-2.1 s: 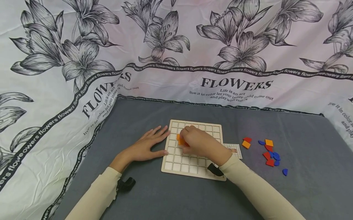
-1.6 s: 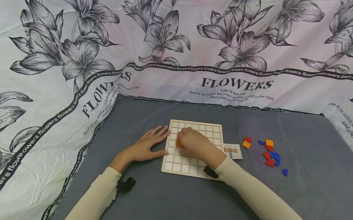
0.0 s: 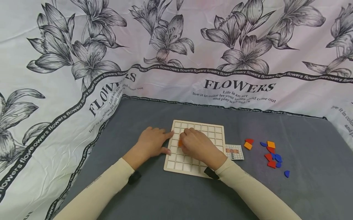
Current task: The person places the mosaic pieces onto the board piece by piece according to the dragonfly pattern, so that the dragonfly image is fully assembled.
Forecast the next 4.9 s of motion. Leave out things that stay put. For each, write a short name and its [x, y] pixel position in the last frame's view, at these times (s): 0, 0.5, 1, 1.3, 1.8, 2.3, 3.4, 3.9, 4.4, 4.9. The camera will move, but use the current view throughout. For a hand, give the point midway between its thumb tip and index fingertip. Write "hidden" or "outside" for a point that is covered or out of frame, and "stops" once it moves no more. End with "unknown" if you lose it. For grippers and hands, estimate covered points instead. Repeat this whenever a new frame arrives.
red quarter-circle tile: [250, 141] [250, 141] [250, 141] [250, 141] [250, 141] [248, 141] [250, 142] [237, 132] [212, 130] [190, 130]
right hand: [187, 143] [213, 134] [252, 134] [260, 139] [252, 142] [249, 144] [249, 143] [237, 135] [214, 130] [192, 129]

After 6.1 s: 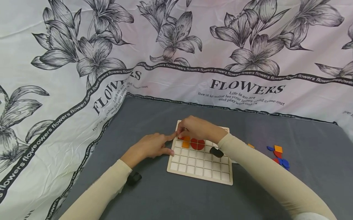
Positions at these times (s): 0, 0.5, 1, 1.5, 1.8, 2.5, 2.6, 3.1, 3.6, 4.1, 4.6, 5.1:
right hand: [181, 137] [181, 136] [180, 137] [181, 137] [181, 138] [188, 136] [189, 138] [192, 145] [224, 135] [255, 140] [279, 151] [280, 155]

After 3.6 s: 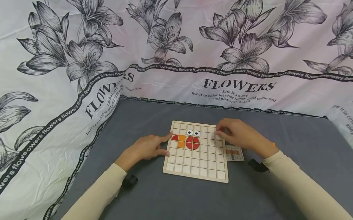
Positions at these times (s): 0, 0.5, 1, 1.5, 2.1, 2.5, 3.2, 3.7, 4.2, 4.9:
red quarter-circle tile: [271, 151] [271, 151] [271, 151] [272, 149] [271, 150] [276, 148] [280, 150] [253, 141] [226, 137] [187, 137]
right hand: [217, 134] [249, 137] [272, 147] [273, 151] [272, 152] [273, 150] [280, 151] [255, 143] [228, 138] [190, 137]

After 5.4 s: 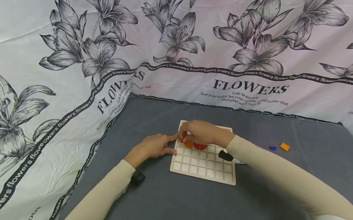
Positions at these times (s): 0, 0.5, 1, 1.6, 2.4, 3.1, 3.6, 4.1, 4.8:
orange square tile: [255, 148] [255, 148] [255, 148] [255, 148] [255, 148] [255, 148] [255, 147] [254, 148] [246, 143]
right hand: [185, 141] [182, 143] [182, 144] [185, 142] [227, 132] [258, 143] [255, 148] [254, 149] [246, 144]

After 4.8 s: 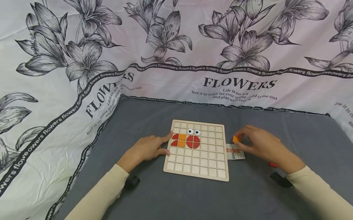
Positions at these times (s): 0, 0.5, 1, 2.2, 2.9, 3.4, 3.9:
orange square tile: [236, 139] [222, 137] [213, 136] [205, 139] stops
right hand: [237, 141] [222, 139] [214, 137] [207, 141] stops

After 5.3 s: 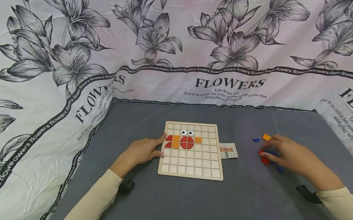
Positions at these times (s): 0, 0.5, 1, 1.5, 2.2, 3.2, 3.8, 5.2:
red quarter-circle tile: [261, 152] [261, 151] [260, 150] [254, 146] [226, 143] [204, 140] stops
right hand: [262, 153] [262, 153] [261, 152] [254, 147] [227, 142] [206, 138] [206, 139] [240, 140]

